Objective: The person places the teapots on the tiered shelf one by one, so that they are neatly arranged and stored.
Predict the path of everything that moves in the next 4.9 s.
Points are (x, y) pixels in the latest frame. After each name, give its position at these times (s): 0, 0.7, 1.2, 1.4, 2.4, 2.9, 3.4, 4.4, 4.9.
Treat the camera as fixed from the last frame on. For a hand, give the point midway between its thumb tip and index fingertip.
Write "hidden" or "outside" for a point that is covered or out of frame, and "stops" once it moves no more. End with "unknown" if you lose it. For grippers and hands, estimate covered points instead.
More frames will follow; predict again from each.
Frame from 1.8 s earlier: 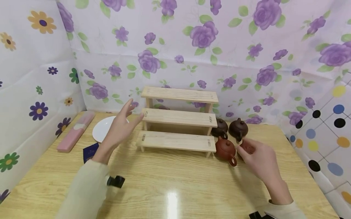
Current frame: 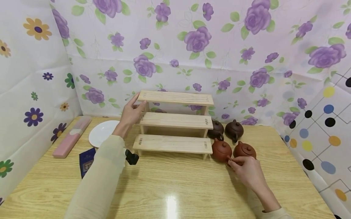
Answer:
round reddish-brown clay teapot: (221, 151) (224, 147) (224, 141) (220, 140) (200, 127) (192, 118) (183, 111) (166, 93) (159, 89)
right hand: (225, 160) (232, 154) (235, 145) (232, 143) (214, 128) (207, 119) (198, 111) (179, 93) (171, 88)

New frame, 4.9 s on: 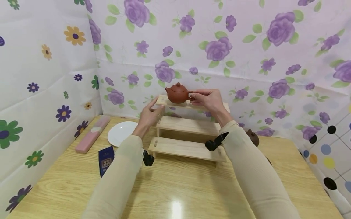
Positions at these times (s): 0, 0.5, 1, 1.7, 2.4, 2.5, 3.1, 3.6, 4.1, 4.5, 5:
round reddish-brown clay teapot: (178, 94) (173, 93) stops
right hand: (189, 94) (184, 93) (183, 93) (181, 95) (181, 95) (181, 95) (198, 88) (226, 92) (243, 107) (252, 120) (268, 138)

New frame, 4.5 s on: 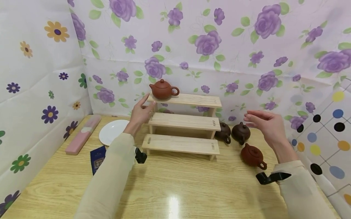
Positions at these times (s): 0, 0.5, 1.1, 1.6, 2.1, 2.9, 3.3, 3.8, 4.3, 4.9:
squat reddish-brown clay teapot: (252, 156) (252, 156) (252, 156) (252, 156) (254, 156) (253, 155) (254, 154) (254, 147) (249, 136) (242, 126)
right hand: (242, 113) (258, 131) (266, 146) (261, 157) (256, 161) (258, 161) (261, 157) (261, 150) (257, 139) (250, 126)

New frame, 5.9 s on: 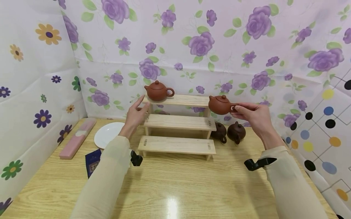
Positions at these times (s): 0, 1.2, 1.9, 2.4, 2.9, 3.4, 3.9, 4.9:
squat reddish-brown clay teapot: (220, 105) (204, 93) (198, 94) stops
left hand: (146, 98) (146, 98) (145, 98) (145, 98) (146, 98) (145, 99) (145, 99) (139, 104)
right hand: (230, 105) (214, 92) (208, 93) (207, 93) (207, 93) (208, 93) (212, 91) (236, 102)

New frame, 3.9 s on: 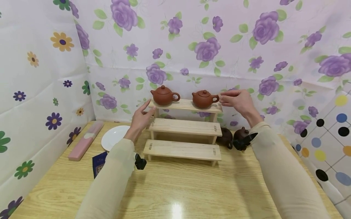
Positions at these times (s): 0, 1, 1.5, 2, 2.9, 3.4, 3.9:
left hand: (151, 102) (145, 108) (147, 116) (151, 121) stops
right hand: (218, 96) (242, 107) (238, 126) (233, 138) (226, 141) (228, 141) (230, 138)

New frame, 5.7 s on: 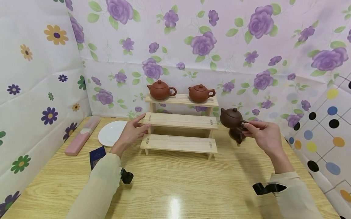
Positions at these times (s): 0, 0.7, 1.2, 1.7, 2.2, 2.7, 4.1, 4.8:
dark brown clay teapot: (231, 118) (225, 118) (214, 117) (203, 115) (192, 115) (183, 114) (164, 113) (160, 114)
right hand: (241, 123) (237, 121) (228, 118) (216, 116) (204, 115) (195, 114) (176, 113) (170, 113)

